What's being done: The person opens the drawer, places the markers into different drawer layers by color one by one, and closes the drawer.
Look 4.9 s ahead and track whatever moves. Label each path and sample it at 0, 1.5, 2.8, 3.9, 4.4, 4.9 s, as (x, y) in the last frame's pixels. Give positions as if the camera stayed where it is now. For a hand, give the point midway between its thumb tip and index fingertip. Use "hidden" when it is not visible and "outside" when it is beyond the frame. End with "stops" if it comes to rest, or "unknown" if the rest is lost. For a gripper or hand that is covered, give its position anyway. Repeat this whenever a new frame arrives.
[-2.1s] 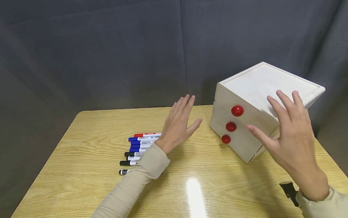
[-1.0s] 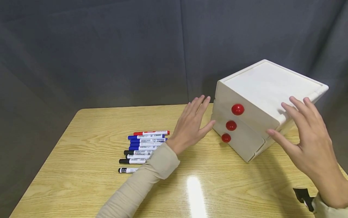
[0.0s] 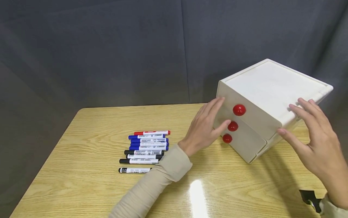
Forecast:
white plastic drawer with red knob: (246, 108) (247, 109) (241, 112) (235, 116) (232, 117) (229, 119)
left hand: (224, 109) (239, 110) (231, 114) (221, 119) (216, 122) (214, 124)

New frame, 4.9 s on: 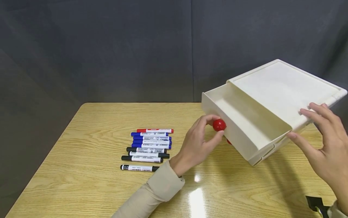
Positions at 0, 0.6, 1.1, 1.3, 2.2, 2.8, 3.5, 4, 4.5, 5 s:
left hand: (219, 125) (216, 126) (216, 127) (215, 127) (202, 125) (189, 122) (169, 124) (159, 123) (150, 121) (146, 120)

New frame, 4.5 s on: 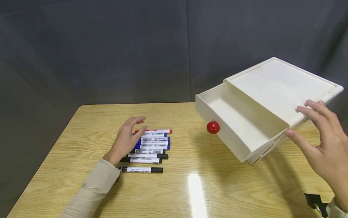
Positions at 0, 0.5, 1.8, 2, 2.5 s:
left hand: (149, 122) (144, 121) (144, 125) (144, 126) (145, 129)

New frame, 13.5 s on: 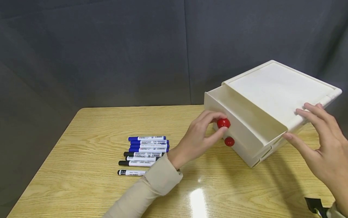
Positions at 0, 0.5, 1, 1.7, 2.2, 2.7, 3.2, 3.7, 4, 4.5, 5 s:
white plastic drawer with red knob: (237, 119) (242, 117) (245, 115) (249, 112) stops
white plastic drawer with red knob: (251, 153) (251, 153) (251, 153) (251, 153) (251, 153) (251, 153) (251, 153) (242, 129) (241, 130) (239, 132) (236, 134)
left hand: (224, 123) (232, 118) (237, 116) (241, 113) (242, 112) (237, 116) (236, 126) (236, 130) (235, 130) (231, 132) (226, 134)

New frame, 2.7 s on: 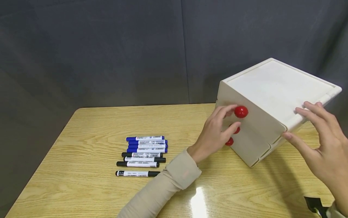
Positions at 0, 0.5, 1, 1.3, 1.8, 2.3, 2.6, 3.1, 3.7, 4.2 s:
white plastic drawer with red knob: (243, 131) (243, 131) (241, 130) (241, 130) (238, 132) (234, 134) (232, 136) (227, 138) (224, 140) (221, 142)
left hand: (236, 115) (235, 125) (235, 129) (234, 129) (230, 132) (225, 134) (221, 136) (216, 140) (211, 143) (207, 145)

